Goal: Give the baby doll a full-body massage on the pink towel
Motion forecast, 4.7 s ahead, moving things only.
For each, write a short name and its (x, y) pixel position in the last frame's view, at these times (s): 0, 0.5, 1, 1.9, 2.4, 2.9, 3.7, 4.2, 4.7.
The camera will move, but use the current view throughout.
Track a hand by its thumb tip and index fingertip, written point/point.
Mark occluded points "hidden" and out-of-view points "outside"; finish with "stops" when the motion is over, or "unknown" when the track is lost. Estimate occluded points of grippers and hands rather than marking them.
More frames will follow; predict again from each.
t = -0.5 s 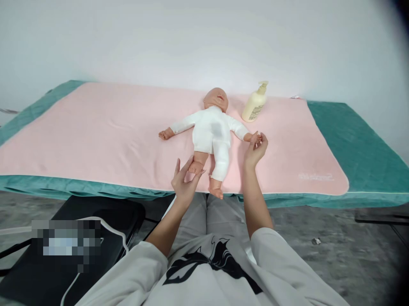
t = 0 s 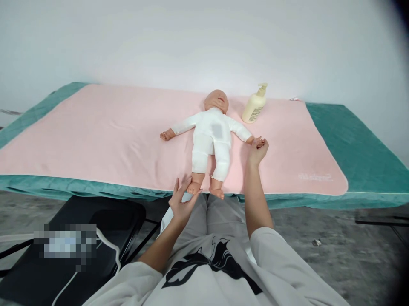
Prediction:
left hand: (198, 189)/(190, 180) (197, 196)/(189, 185) (163, 167)/(160, 158) unknown
right hand: (257, 139)/(264, 138) (258, 139)/(266, 139) (249, 167)/(253, 161) (221, 192)/(235, 181) (243, 182)/(259, 175) (234, 161)/(248, 155) (230, 153)/(243, 148) (237, 181)/(248, 171) (229, 193)/(234, 182)

